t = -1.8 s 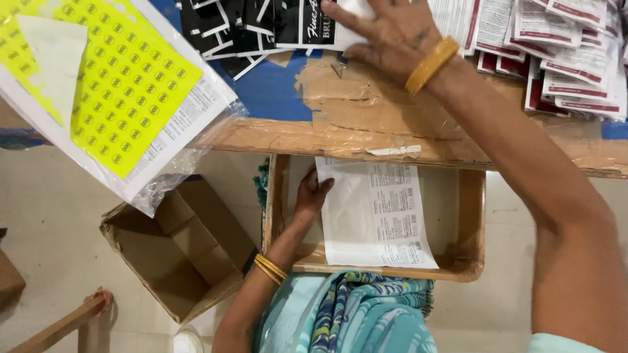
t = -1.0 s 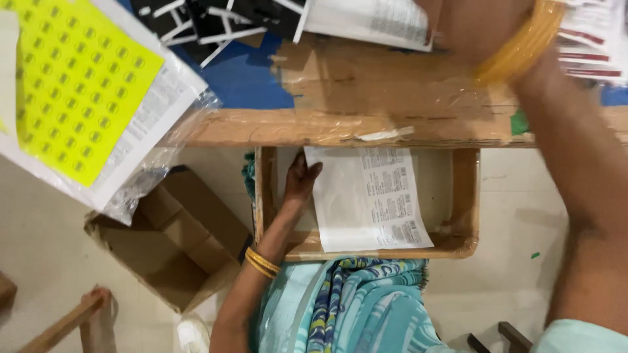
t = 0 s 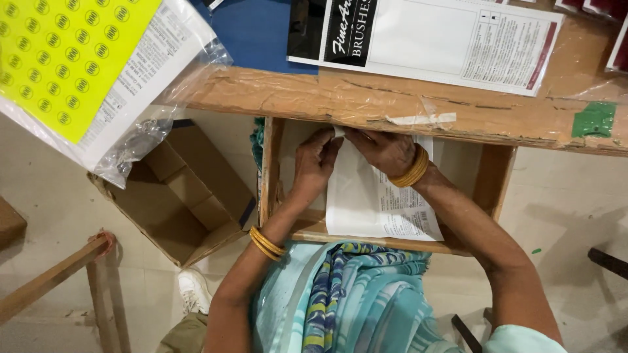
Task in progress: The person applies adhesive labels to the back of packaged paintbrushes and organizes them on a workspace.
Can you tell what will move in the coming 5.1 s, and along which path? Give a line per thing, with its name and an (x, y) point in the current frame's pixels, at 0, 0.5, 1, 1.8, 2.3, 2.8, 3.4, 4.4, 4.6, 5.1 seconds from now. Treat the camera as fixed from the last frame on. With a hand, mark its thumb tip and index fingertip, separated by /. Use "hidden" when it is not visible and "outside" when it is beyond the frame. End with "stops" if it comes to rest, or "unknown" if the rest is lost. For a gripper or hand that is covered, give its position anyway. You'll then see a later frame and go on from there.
FineArt brush pouch: (426, 39) (426, 39) (426, 39) (436, 73) (413, 80) stops
white printed adhesive label: hidden (365, 135) (374, 180) (363, 92) (451, 109) outside (440, 75) (431, 63) (430, 63) (427, 70)
left hand: (337, 142)/(337, 134) (323, 142)/(314, 126) (351, 183)/(352, 171) (340, 94)/(338, 73) (418, 118)/(412, 96) (496, 258)/(498, 207) (409, 65)/(397, 59) (391, 69)/(365, 19) (389, 71)/(361, 26) (385, 75)/(363, 31)
right hand: (355, 135)/(346, 127) (414, 137)/(428, 118) (400, 224)/(422, 178) (431, 160)/(461, 47) (475, 135)/(520, 102) outside (490, 84)/(516, 39) (469, 70)/(478, 71) (466, 72)/(477, 74) (460, 79)/(473, 84)

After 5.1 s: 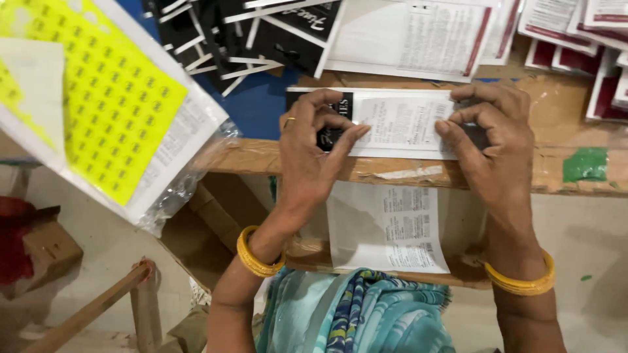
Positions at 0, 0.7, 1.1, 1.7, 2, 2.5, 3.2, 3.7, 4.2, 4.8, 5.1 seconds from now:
FineArt brush pouch: (397, 124) (397, 124) (397, 124) (397, 124) (402, 113) (393, 147) (73, 82) stops
FineArt brush pouch: (397, 0) (397, 0) (397, 0) (397, 0) (397, 0) (397, 0) outside (390, 18) (393, 116) (393, 123) (393, 123)
white label backing sheet: (385, 222) (385, 222) (385, 222) (385, 222) (385, 222) (385, 222) (385, 222) (385, 222) (385, 222) (369, 199) (367, 209)
white printed adhesive label: (403, 122) (397, 121) (398, 119) (397, 116) (396, 114) (394, 147) (73, 88) stops
left hand: (363, 130)/(338, 96) (358, 130)/(336, 97) (384, 157)/(393, 119) (377, 158)/(363, 99) (364, 148)/(356, 98) (283, 212)/(284, 198) (275, 207)/(276, 197) (146, 115)/(113, 93) (335, 189)/(318, 161) (370, 142)/(369, 134) (349, 167)/(346, 158)
right hand: (437, 127)/(451, 130) (431, 127)/(447, 131) (377, 187)/(424, 101) (362, 195)/(397, 96) (395, 179)/(440, 88) (470, 192)/(440, 147) outside outside (402, 152)/(392, 122) (423, 145)/(423, 133) (405, 175)/(431, 166)

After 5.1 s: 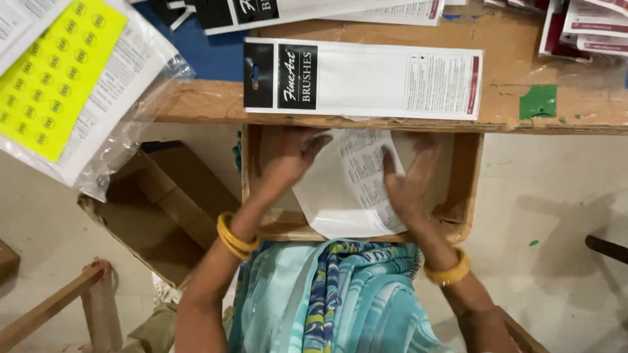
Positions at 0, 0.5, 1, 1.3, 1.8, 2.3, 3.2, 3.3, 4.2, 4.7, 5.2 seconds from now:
white label backing sheet: (349, 181) (380, 188) (378, 187) (361, 184) (378, 194) stops
white printed adhesive label: hidden hidden hidden hidden (397, 173) (425, 90) (426, 138) (411, 141) (357, 163) (342, 154) (350, 142)
thin white paper strip: hidden hidden hidden hidden hidden hidden hidden hidden (390, 124) (408, 113) (417, 108)
left hand: (330, 141)/(327, 133) (345, 157)/(351, 146) (342, 151)/(350, 138) (315, 128)/(307, 121) (354, 184)/(361, 162) (377, 111)/(365, 51) (387, 127)/(378, 119) (387, 136)/(373, 129) (358, 166)/(340, 146) (342, 158)/(327, 139) (360, 152)/(334, 122)
right hand: (386, 148)/(411, 137) (355, 153)/(358, 143) (365, 151)/(366, 140) (447, 163)/(442, 149) (434, 190)/(467, 155) (466, 91)/(476, 86) (489, 92)/(468, 59) (454, 111)/(437, 94) (400, 131)/(394, 133) (422, 107)/(415, 106) (429, 106)/(424, 98)

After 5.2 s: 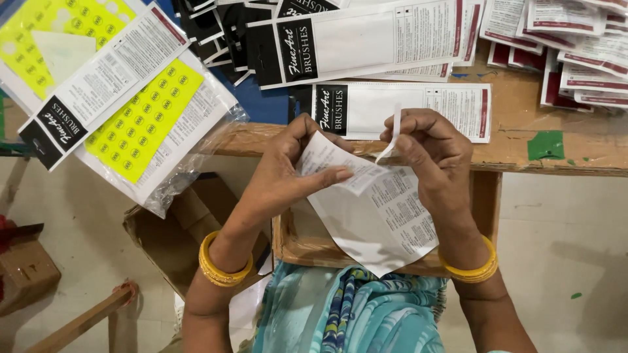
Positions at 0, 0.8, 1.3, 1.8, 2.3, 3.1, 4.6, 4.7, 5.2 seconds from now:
white printed adhesive label: (339, 165) (338, 162) (337, 161) (330, 162) (278, 181) (271, 174) (337, 140) (349, 149) (369, 145)
thin white paper strip: (394, 137) (380, 133) (382, 133) (460, 129) (589, 200) hidden hidden hidden hidden
left hand: (346, 173)/(325, 149) (354, 175)/(333, 141) (353, 175)/(331, 138) (344, 173)/(322, 135) (281, 184)/(267, 156) (276, 173)/(259, 146) (309, 149)/(312, 123) (319, 154)/(324, 129) (324, 142)/(321, 133)
right hand: (403, 135)/(399, 129) (381, 134)/(386, 126) (383, 132)/(391, 126) (446, 134)/(463, 134) (614, 208)/(624, 205) (574, 183)/(605, 186) (414, 154)/(421, 150) (410, 159)/(406, 140) (403, 147)/(420, 151)

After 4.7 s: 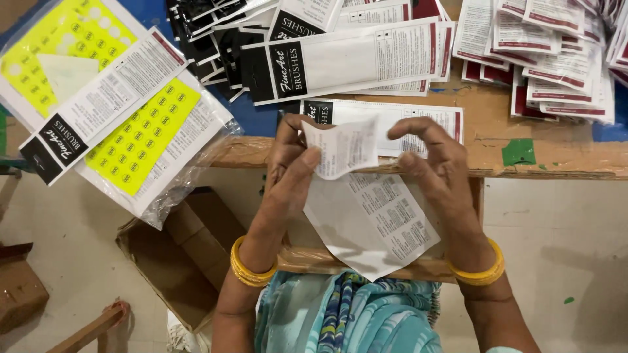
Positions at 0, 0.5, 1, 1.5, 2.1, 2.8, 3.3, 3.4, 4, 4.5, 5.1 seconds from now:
FineArt brush pouch: (370, 129) (370, 129) (370, 129) (370, 129) (370, 129) (370, 129) (370, 129) (370, 129) (373, 137) (127, 100) (144, 98)
white label backing sheet: (366, 218) (366, 218) (366, 218) (366, 218) (366, 218) (366, 218) (366, 218) (366, 218) (366, 218) (366, 218) (356, 208)
white printed adhesive label: (341, 147) (360, 143) (359, 118) (357, 118) (357, 123) (355, 122) (357, 121) (357, 121) (370, 137) (130, 99) (143, 96)
left hand: (315, 153)/(318, 130) (318, 143)/(315, 134) (322, 121)/(299, 83) (323, 120)/(296, 85) (324, 123)/(294, 88) (325, 125)/(296, 85) (391, 182)/(386, 117) (387, 176)/(366, 113) (333, 190)/(343, 162) (247, 213)/(229, 202) (350, 154)/(342, 141)
right hand: (398, 154)/(394, 137) (392, 143)/(407, 146) (388, 123)/(397, 120) (384, 126)/(391, 122) (385, 130)/(395, 131) (383, 131)/(396, 135) (385, 156)/(406, 92) (390, 145)/(409, 83) (394, 182)/(409, 124) (238, 108)/(211, 52) (365, 196)/(360, 188)

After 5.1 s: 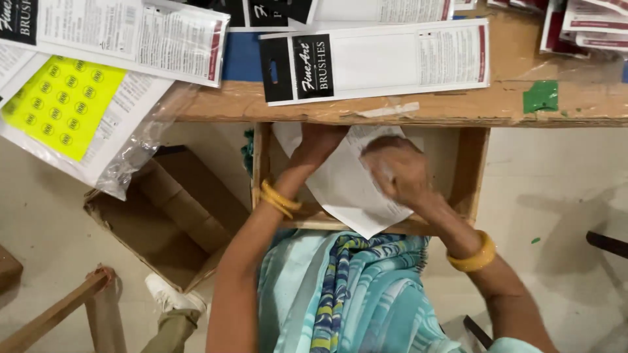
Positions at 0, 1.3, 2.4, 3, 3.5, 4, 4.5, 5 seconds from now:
FineArt brush pouch: (375, 61) (375, 61) (375, 61) (375, 61) (375, 61) (375, 61) (375, 61) (391, 58)
white label backing sheet: (358, 176) (368, 179) (389, 184) stops
white printed adhesive label: hidden hidden (398, 84) (388, 69) (387, 69) (383, 75) (384, 73) (386, 67)
left hand: (352, 117)/(344, 101) (360, 137)/(360, 111) (360, 106)/(316, 45) (351, 80)/(307, 18) (353, 80)/(308, 18) (350, 84)/(305, 25) (354, 86)/(307, 27) (349, 136)/(347, 93)
right hand: (371, 164)/(367, 155) (378, 140)/(381, 132) (447, 80)/(465, 60) (419, 64)/(460, 1) (418, 65)/(454, 9) (416, 68)/(449, 15) (414, 69)/(453, 19) (380, 135)/(400, 47)

